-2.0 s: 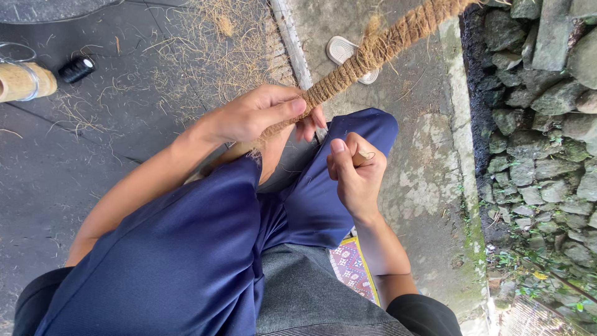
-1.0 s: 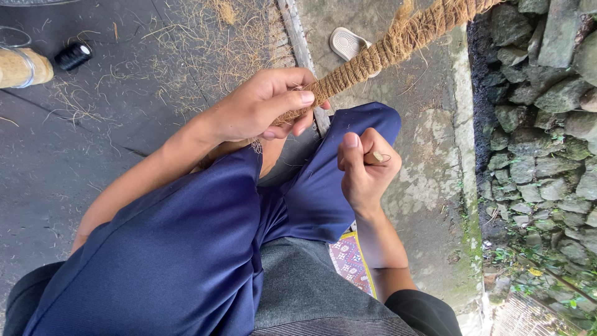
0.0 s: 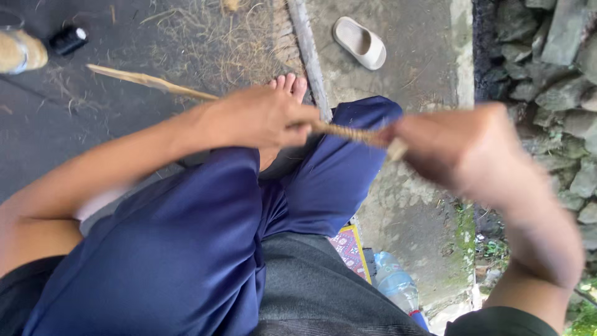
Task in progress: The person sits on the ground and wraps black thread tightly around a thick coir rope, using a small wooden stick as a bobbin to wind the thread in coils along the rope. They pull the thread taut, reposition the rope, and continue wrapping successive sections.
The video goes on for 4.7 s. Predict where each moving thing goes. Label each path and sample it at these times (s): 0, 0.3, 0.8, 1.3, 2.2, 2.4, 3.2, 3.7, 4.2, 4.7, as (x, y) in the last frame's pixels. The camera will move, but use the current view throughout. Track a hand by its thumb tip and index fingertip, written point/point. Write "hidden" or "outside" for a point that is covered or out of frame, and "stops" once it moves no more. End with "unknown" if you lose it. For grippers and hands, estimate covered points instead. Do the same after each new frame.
coir-wrapped bamboo stick: (322, 127) (329, 82) (336, 124) (315, 60) (332, 97) (333, 96) (342, 99) (348, 99) (347, 88) (340, 104)
small wooden bobbin with black thread: (396, 149) (419, 106) (559, 14) (410, 163) (400, 92) (416, 91) (427, 96) (417, 103) (413, 96) (511, 72)
left hand: (306, 129)/(313, 121) (304, 92)/(314, 91) (324, 129)/(331, 125) (304, 69)/(303, 67) (310, 107)/(314, 110) (298, 76)/(306, 82) (321, 80)/(333, 65) (340, 121)/(329, 100) (345, 98)/(333, 98) (323, 113)/(308, 104)
right hand: (411, 141)/(406, 145) (418, 117)/(409, 117) (497, 45)/(483, 57) (409, 161)/(389, 155) (376, 82)/(382, 108) (391, 76)/(391, 100) (398, 78)/(394, 103) (384, 84)/(387, 111) (391, 78)/(382, 116) (451, 62)/(457, 107)

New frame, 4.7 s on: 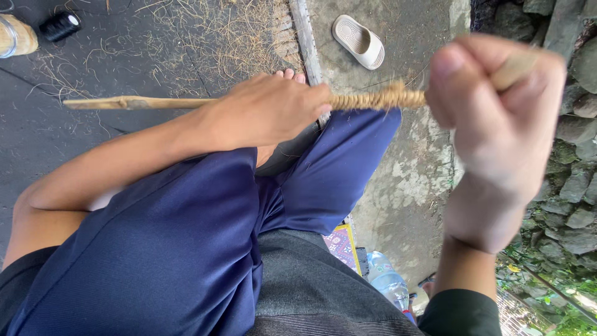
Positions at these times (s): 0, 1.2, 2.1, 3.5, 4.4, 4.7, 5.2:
coir-wrapped bamboo stick: (338, 102) (332, 76) (321, 64) (348, 59) (355, 142) (343, 163) (341, 148)
small wooden bobbin with black thread: (509, 73) (343, 136) hidden (353, 187) (383, 117) (393, 96) (366, 94)
left hand: (320, 110)/(306, 101) (311, 101)/(304, 91) (306, 74)/(292, 103) (331, 66)/(321, 88) (337, 151)/(320, 160) (324, 171)/(303, 163) (317, 152)/(316, 144)
right hand: (450, 60)/(454, 107) (313, 109)/(348, 133) (371, 130)/(378, 154) (356, 147)/(377, 175) (373, 98)/(389, 120) (371, 105)/(398, 116) (349, 104)/(352, 122)

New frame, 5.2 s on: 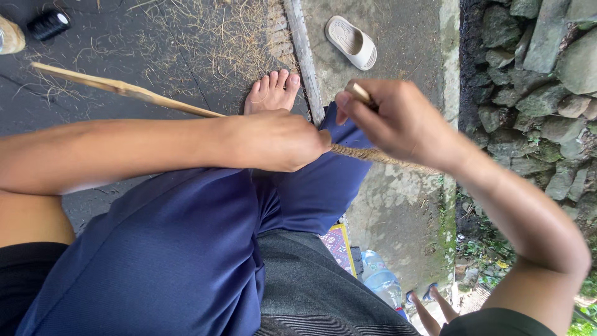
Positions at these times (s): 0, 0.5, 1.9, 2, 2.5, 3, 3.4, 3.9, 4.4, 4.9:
coir-wrapped bamboo stick: (336, 148) (345, 93) (360, 108) (359, 108) (360, 112) (359, 113) (367, 107) (369, 118) (366, 122) (364, 118)
small wooden bobbin with black thread: (361, 95) (365, 160) (429, 122) (431, 122) (435, 126) (420, 130) (415, 129) (425, 139) (419, 145) (423, 141)
left hand: (312, 153)/(311, 144) (325, 104)/(314, 101) (292, 101)/(329, 88) (299, 134)/(333, 122) (272, 135)/(334, 124) (325, 143)/(345, 135) (344, 134)/(361, 126) (353, 116)/(363, 106) (350, 131)/(358, 124) (355, 137)/(357, 129)
right hand: (345, 105)/(348, 124) (337, 135)/(358, 164) (403, 98)/(414, 123) (403, 100)/(417, 124) (398, 109)/(410, 125) (384, 111)/(391, 136) (381, 110)/(395, 137) (392, 125)/(395, 140) (386, 130)/(395, 146) (394, 119)/(404, 136)

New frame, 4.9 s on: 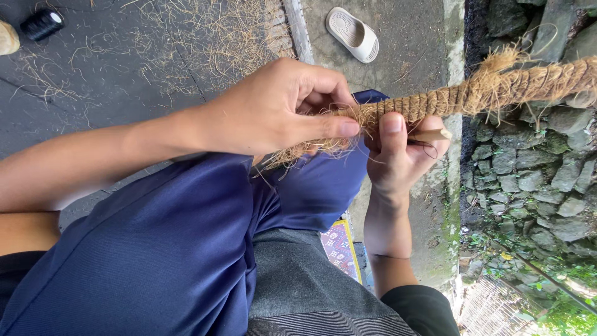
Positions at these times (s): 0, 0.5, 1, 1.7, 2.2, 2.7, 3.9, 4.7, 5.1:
coir-wrapped bamboo stick: (366, 114) (356, 89) (342, 77) (329, 142) (322, 85) (326, 77) (299, 164) (323, 116) (324, 142)
small wooden bobbin with black thread: (426, 136) (380, 174) (371, 173) (365, 162) (361, 156) (364, 151) (401, 63) (331, 101) (346, 123)
left hand: (356, 135)/(359, 126) (343, 104)/(334, 90) (346, 88)/(332, 73) (311, 153)/(304, 141) (313, 96)/(300, 85) (318, 88)/(304, 87) (285, 166)/(298, 153) (316, 129)/(355, 63) (317, 157)/(363, 87)
right hand: (396, 114)/(408, 132) (353, 136)/(358, 167) (355, 135)/(364, 170) (330, 121)/(349, 138) (337, 139)/(348, 166) (345, 130)/(349, 157) (379, 54)/(381, 84) (349, 101)/(325, 105) (350, 114)/(338, 127)

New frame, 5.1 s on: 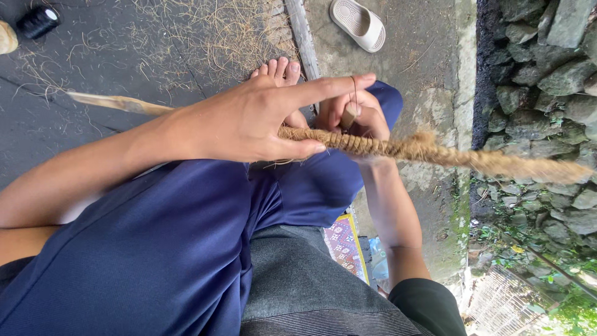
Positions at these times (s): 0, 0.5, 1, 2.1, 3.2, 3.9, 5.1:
coir-wrapped bamboo stick: (324, 138) (322, 141) (323, 140) (315, 78) (322, 128) (319, 113) (314, 61)
small wooden bobbin with black thread: (348, 117) (344, 121) (341, 115) (355, 115) (342, 105) (357, 79) (365, 90)
left hand: (316, 153)/(363, 80) (318, 152)/(362, 86) (323, 151)/(373, 81) (310, 95)/(312, 11) (313, 147)/(350, 73) (310, 127)/(334, 49) (307, 77)/(312, 48)
right hand: (352, 108)/(340, 121) (338, 100)/(332, 110) (360, 104)/(337, 95) (356, 118)/(351, 109) (346, 105)/(333, 116) (376, 79)/(357, 76) (353, 83)/(337, 79)

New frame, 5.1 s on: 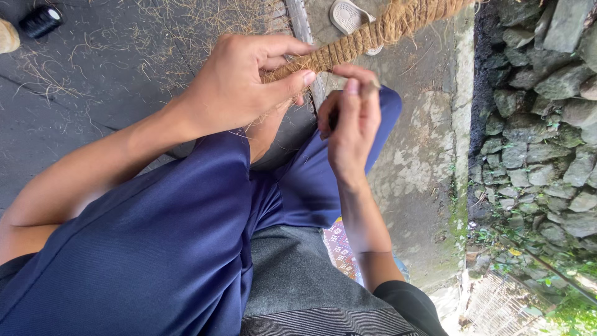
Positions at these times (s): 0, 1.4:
coir-wrapped bamboo stick: (315, 62) (313, 38)
small wooden bobbin with black thread: (366, 91) (341, 105)
left hand: (308, 78)/(313, 49) (286, 60)/(304, 22)
right hand: (353, 84)/(337, 80) (322, 85)/(329, 118)

